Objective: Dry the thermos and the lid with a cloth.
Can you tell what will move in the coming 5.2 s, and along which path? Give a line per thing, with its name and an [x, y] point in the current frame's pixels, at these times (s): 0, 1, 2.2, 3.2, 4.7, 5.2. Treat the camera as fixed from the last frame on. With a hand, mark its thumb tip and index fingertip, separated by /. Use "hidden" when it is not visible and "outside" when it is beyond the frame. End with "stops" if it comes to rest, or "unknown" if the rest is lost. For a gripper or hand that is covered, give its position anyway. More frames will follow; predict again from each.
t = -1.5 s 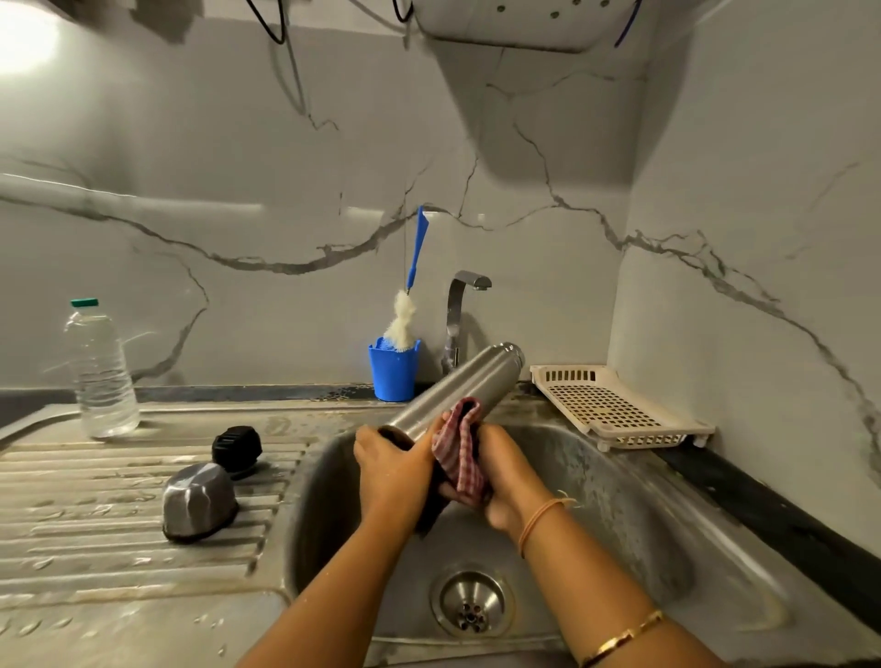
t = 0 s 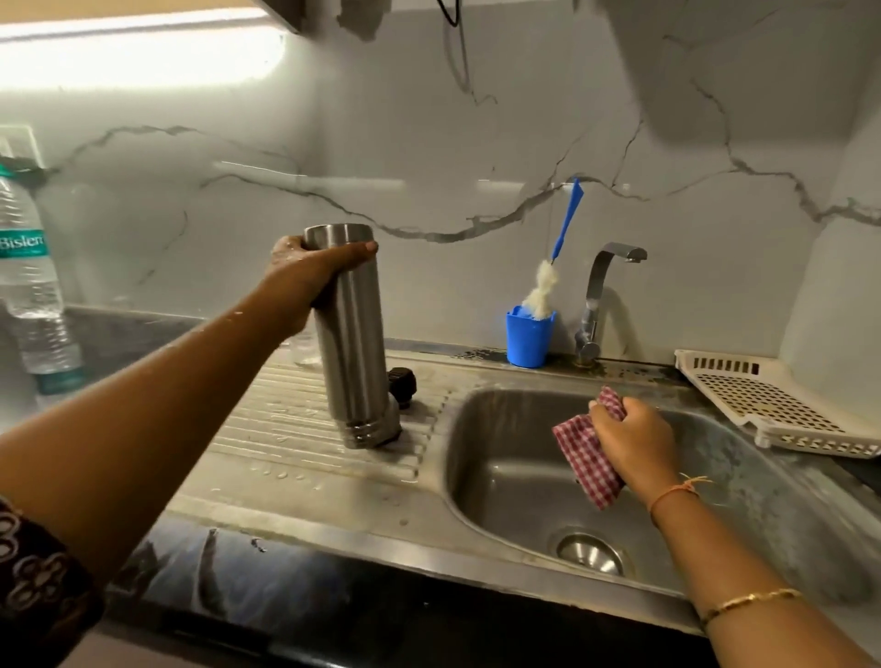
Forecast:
steel thermos flask: [351, 335] [300, 330] stops
steel cup lid: [392, 417] [392, 417] [384, 406] hidden [581, 390] [532, 394]
red checkered cloth: [589, 449] [589, 446] [588, 445] [547, 424] [610, 427] [611, 411]
left hand: [373, 246]/[330, 242] [324, 281]/[267, 244] [410, 414]/[371, 380] [543, 392]/[553, 396] [590, 396]/[596, 409] [554, 381]/[529, 381]
right hand: [593, 399]/[596, 421] [583, 396]/[590, 420] [590, 394]/[594, 416] [553, 365]/[549, 375] [626, 395]/[604, 415] [636, 380]/[600, 392]

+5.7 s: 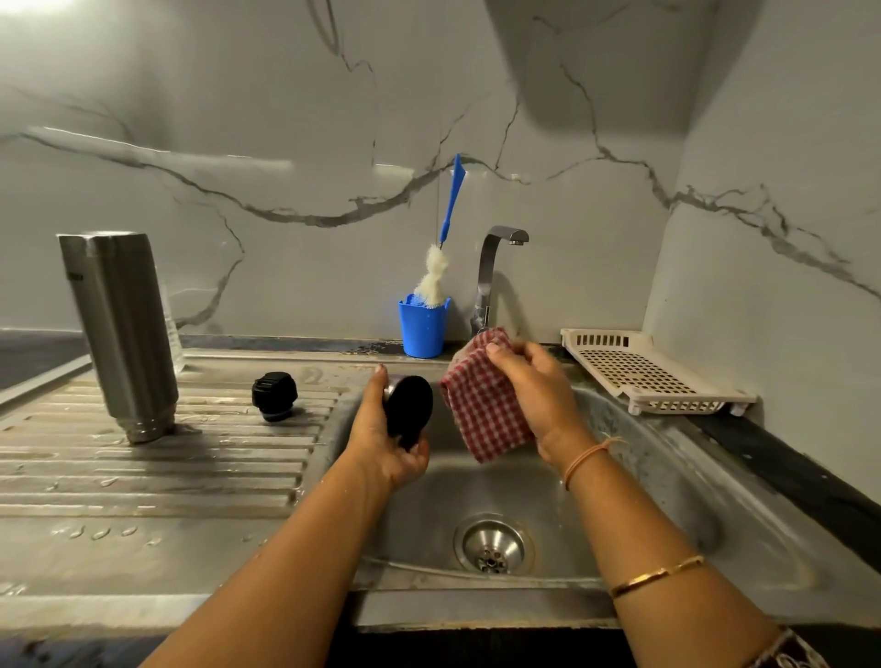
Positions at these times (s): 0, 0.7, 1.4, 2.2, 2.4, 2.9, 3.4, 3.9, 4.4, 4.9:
steel cup lid: [406, 409] [431, 384] [425, 376] [413, 379] [425, 379] [418, 385] [429, 397] [458, 399] [490, 402] [482, 391]
red checkered cloth: [486, 395] [428, 450] [424, 449] [435, 448] [456, 447] [448, 450] [511, 408] [443, 385] [517, 435] [512, 437]
left hand: [391, 364]/[419, 398] [425, 357]/[453, 379] [428, 340]/[436, 365] [425, 354]/[421, 375] [439, 352]/[431, 365] [434, 362]/[420, 377] [426, 360]/[427, 359] [418, 379]/[436, 383] [485, 371]/[498, 383] [493, 406]/[489, 407]
right hand: [488, 342]/[485, 349] [393, 405]/[403, 404] [408, 385]/[412, 385] [421, 360]/[406, 377] [451, 367]/[423, 373] [430, 374]/[416, 380] [521, 353]/[496, 356] [408, 379]/[406, 346] [509, 358]/[475, 378] [498, 375]/[473, 399]

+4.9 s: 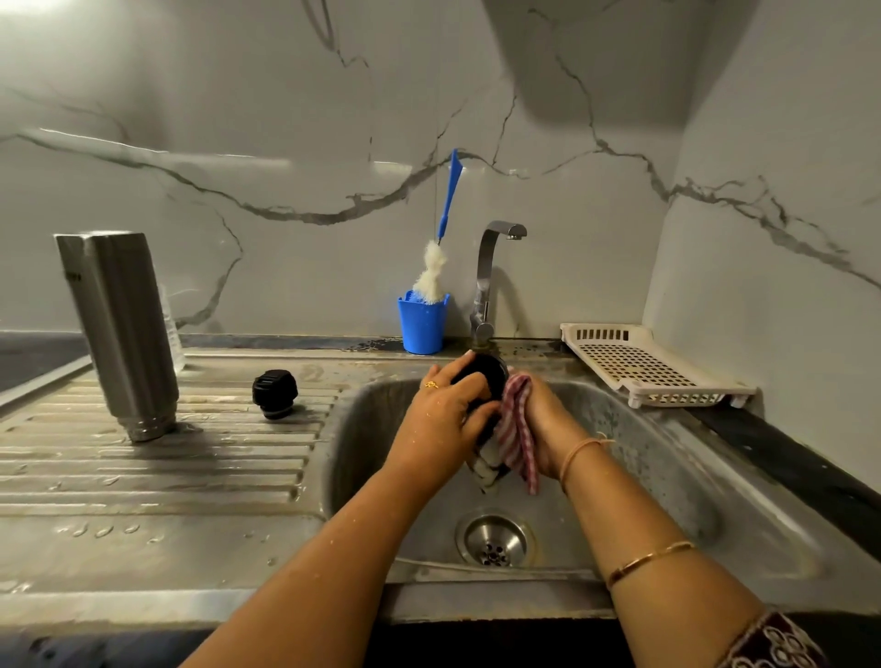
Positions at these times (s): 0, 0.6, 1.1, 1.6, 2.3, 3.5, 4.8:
steel cup lid: [482, 386] [454, 403] [435, 380] [447, 398] [470, 405] [199, 436] [201, 439]
black thermos stopper: [274, 393] [274, 393] [274, 393] [274, 393] [274, 393] [274, 393] [356, 388]
red checkered cloth: [512, 431] [544, 388] [469, 459] [479, 453] [506, 430] [498, 436] [503, 422]
left hand: [493, 400]/[489, 401] [462, 375]/[430, 377] [448, 374]/[434, 341] [469, 411]/[439, 340] [498, 435]/[461, 362] [237, 446]/[204, 395] [366, 385]/[343, 365]
right hand: [497, 369]/[473, 393] [583, 336]/[543, 335] [440, 362]/[438, 396] [455, 363]/[433, 396] [513, 365]/[488, 388] [513, 373]/[497, 390] [529, 371]/[501, 384]

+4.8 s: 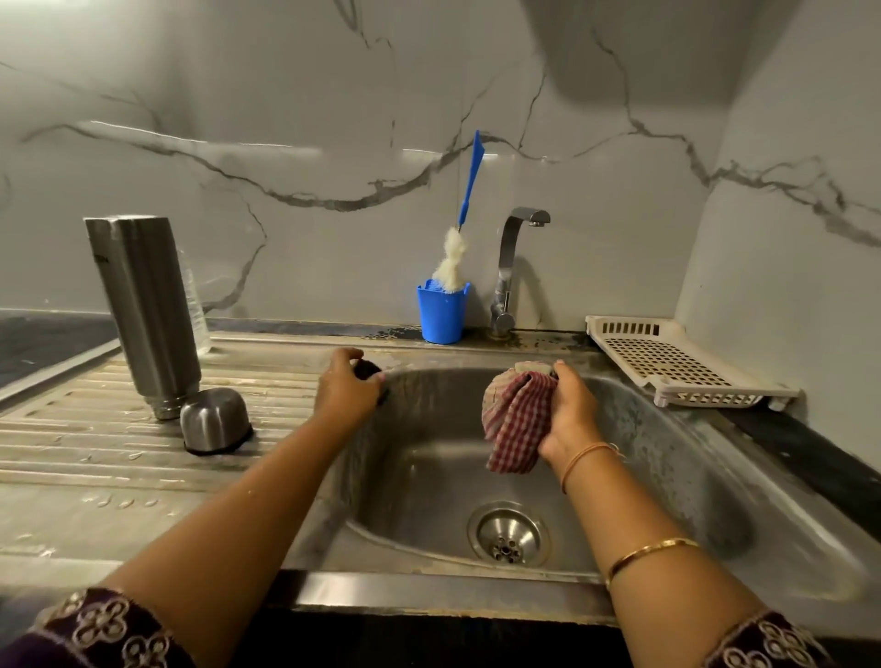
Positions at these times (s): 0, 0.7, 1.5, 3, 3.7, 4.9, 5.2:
black thermos stopper: [369, 376] [416, 373] [486, 370] [495, 382] [507, 387] [439, 375] [446, 378]
red checkered cloth: [518, 416] [459, 429] [488, 438] [522, 444] [541, 433] [508, 405] [476, 418]
left hand: [379, 373]/[358, 352] [446, 373]/[466, 378] [476, 343]/[487, 358] [514, 400]/[502, 355] [525, 419]/[498, 362] [469, 382]/[408, 344] [470, 385]/[455, 351]
right hand: [546, 364]/[517, 377] [449, 351]/[441, 347] [501, 348]/[467, 367] [521, 337]/[503, 367] [520, 354]/[497, 371] [530, 344]/[510, 354] [461, 360]/[450, 345]

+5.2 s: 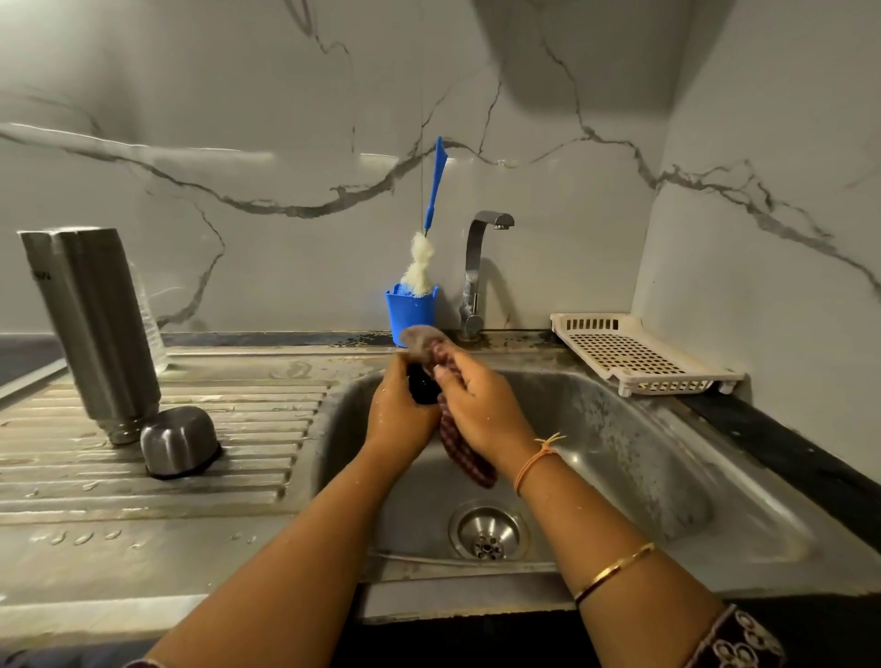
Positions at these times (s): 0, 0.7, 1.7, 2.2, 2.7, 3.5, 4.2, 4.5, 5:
black thermos stopper: [423, 381] hidden [444, 370] [448, 391] [456, 392] [436, 385] [441, 385] [429, 394] [447, 393]
red checkered cloth: [454, 420] [432, 414] [510, 437] [514, 443] [511, 450] [522, 414] [506, 425] [480, 450] [493, 443]
left hand: [447, 388]/[430, 354] [400, 399]/[390, 371] [469, 390]/[437, 343] [476, 414]/[440, 372] [472, 420]/[440, 375] [459, 410]/[423, 354] [446, 407]/[440, 356] [452, 405]/[427, 371] [468, 413]/[452, 368]
right hand: [437, 363]/[424, 349] [410, 396]/[387, 366] [505, 361]/[506, 387] [485, 360]/[471, 348] [481, 377]/[464, 377] [532, 368]/[516, 366] [496, 350]/[477, 346] [453, 387]/[430, 372] [480, 379]/[455, 372]

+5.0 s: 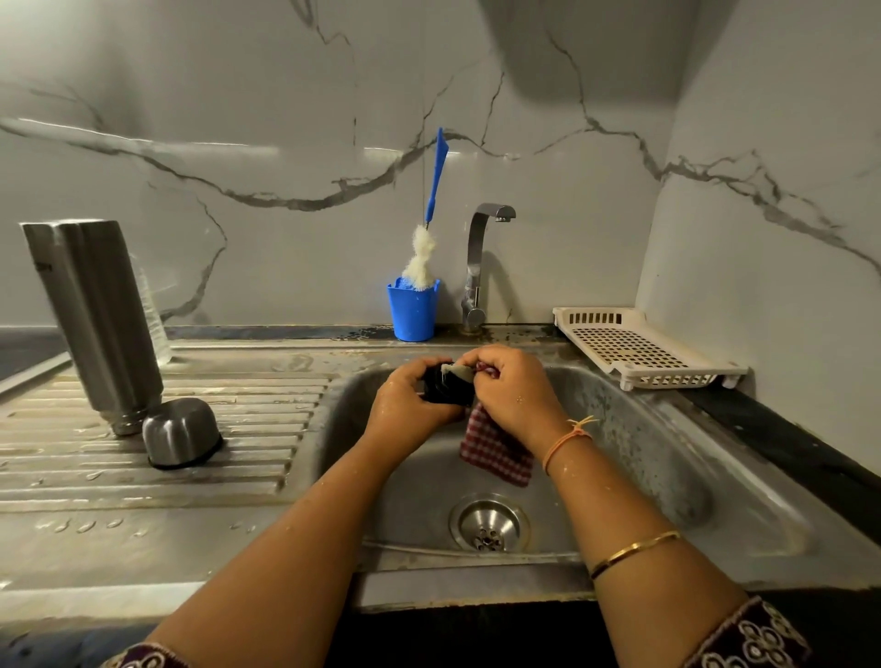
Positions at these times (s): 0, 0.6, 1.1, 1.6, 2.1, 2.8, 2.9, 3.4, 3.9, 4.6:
black thermos stopper: [446, 386] [442, 388] [442, 384] [425, 394] [417, 368] [351, 363] [314, 359] [271, 375] [254, 385] [254, 385]
red checkered cloth: [493, 435] [491, 436] [514, 422] [508, 429] [504, 432] [497, 441] [494, 441] [482, 441] [477, 432] [496, 403]
left hand: [467, 406]/[452, 361] [466, 409]/[450, 363] [467, 379]/[460, 356] [460, 374]/[436, 369] [445, 370]/[406, 353] [381, 359]/[339, 352] [345, 358]/[306, 347] [291, 373]/[251, 365] [340, 329]/[332, 319] [482, 392]/[476, 388]
right hand: [480, 372]/[454, 365] [472, 376]/[440, 363] [530, 355]/[514, 336] [518, 359]/[500, 342] [510, 360]/[495, 344] [495, 368]/[475, 355] [490, 368]/[471, 356] [469, 369]/[448, 356] [483, 362]/[464, 348] [525, 377]/[502, 381]

